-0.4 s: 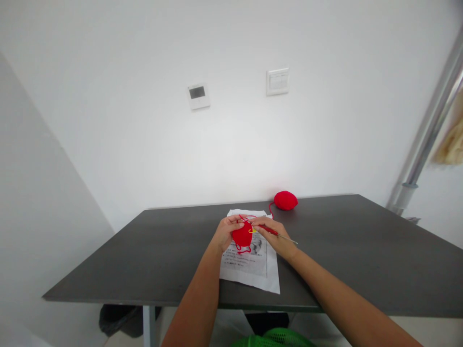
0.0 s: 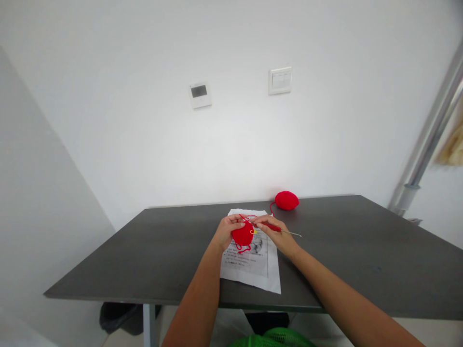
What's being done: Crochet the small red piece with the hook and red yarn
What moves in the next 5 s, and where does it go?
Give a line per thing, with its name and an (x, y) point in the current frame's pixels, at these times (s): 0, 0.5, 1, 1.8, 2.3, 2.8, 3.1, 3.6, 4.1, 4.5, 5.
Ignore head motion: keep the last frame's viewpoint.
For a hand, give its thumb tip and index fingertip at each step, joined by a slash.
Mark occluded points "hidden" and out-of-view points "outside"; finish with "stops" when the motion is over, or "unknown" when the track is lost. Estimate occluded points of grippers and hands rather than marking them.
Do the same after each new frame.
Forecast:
red-handled crochet hook: (273, 227) (274, 228) (275, 226) (268, 234) (271, 227) (268, 235) (267, 235) (264, 240) (262, 238) (263, 236) (266, 231)
right hand: (258, 224)/(255, 225) (259, 224)/(255, 225) (260, 225)/(256, 227) (256, 230)/(252, 234) (256, 225)/(255, 228) (255, 230)/(252, 227) stops

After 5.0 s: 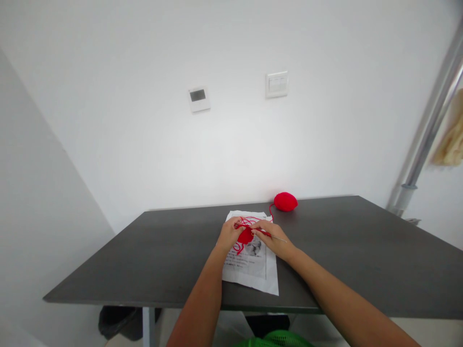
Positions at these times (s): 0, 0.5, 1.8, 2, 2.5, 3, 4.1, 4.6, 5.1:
left hand: (243, 228)/(247, 220) (243, 229)/(248, 224) (248, 233)/(248, 230) (247, 234)/(249, 231) (251, 235)/(253, 230) (247, 220)/(250, 220) (253, 232)/(256, 222) (251, 233)/(253, 219) (245, 229)/(247, 216)

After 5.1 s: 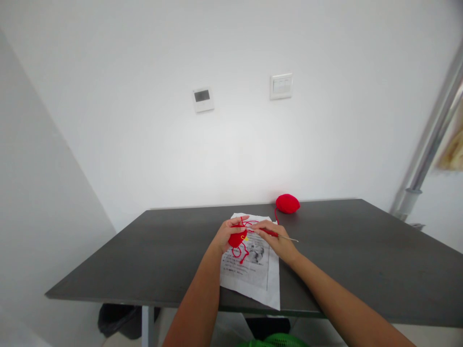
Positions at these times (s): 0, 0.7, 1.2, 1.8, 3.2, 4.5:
small red crochet piece: (237, 237) (234, 239) (233, 239) (242, 240) (246, 239) (247, 240)
left hand: (246, 230)/(248, 217) (243, 234)/(248, 224) (242, 235)/(247, 225) (249, 233)/(252, 221) (249, 230)/(250, 224) (249, 230)/(249, 227)

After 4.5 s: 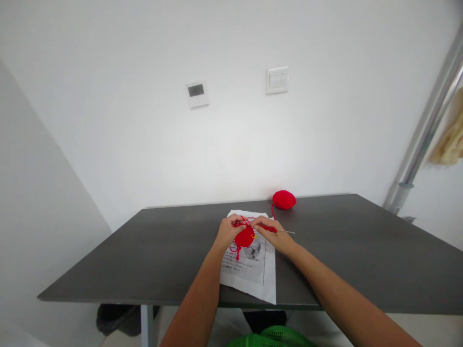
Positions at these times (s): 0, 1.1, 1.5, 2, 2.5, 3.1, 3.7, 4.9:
red-handled crochet hook: (269, 228) (264, 239) (262, 238) (261, 236) (265, 228) (264, 231) (271, 223) (268, 226)

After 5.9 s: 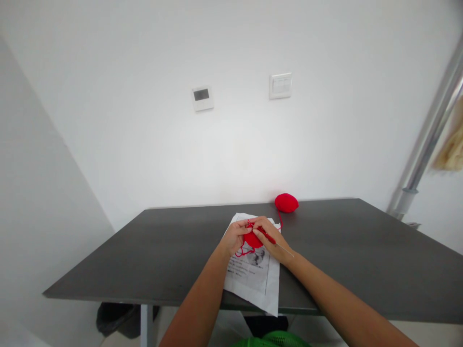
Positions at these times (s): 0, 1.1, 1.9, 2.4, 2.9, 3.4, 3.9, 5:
small red crochet piece: (253, 238) (243, 238) (233, 242) (235, 244) (232, 248) (235, 249) (244, 243) (251, 240)
red-handled crochet hook: (268, 237) (270, 233) (270, 231) (270, 229) (269, 233) (271, 230) (274, 224) (272, 228)
left hand: (254, 230)/(258, 221) (251, 231)/(253, 221) (244, 239)/(246, 234) (244, 242)/(246, 238) (242, 244)/(244, 242) (243, 247)/(246, 243) (249, 240)/(250, 239) (253, 234)/(255, 234)

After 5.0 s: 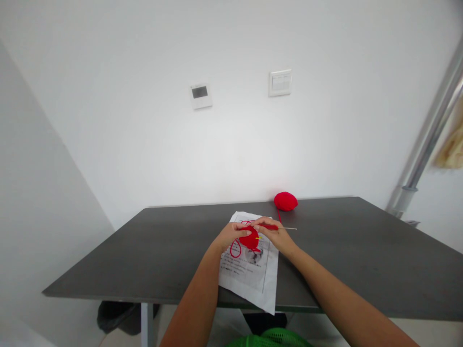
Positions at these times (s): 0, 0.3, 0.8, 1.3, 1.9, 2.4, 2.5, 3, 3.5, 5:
red-handled crochet hook: (271, 227) (273, 223) (272, 226) (275, 224) (274, 227) (271, 230) (269, 231) (265, 237) (274, 228) (273, 230)
left hand: (251, 233)/(254, 232) (249, 229)/(252, 224) (251, 231)/(250, 217) (250, 230)/(249, 217) (250, 230)/(249, 218) (247, 230)/(249, 219) (247, 230)/(249, 219) (245, 229)/(248, 219) (247, 226)/(247, 213) (247, 227)/(246, 215)

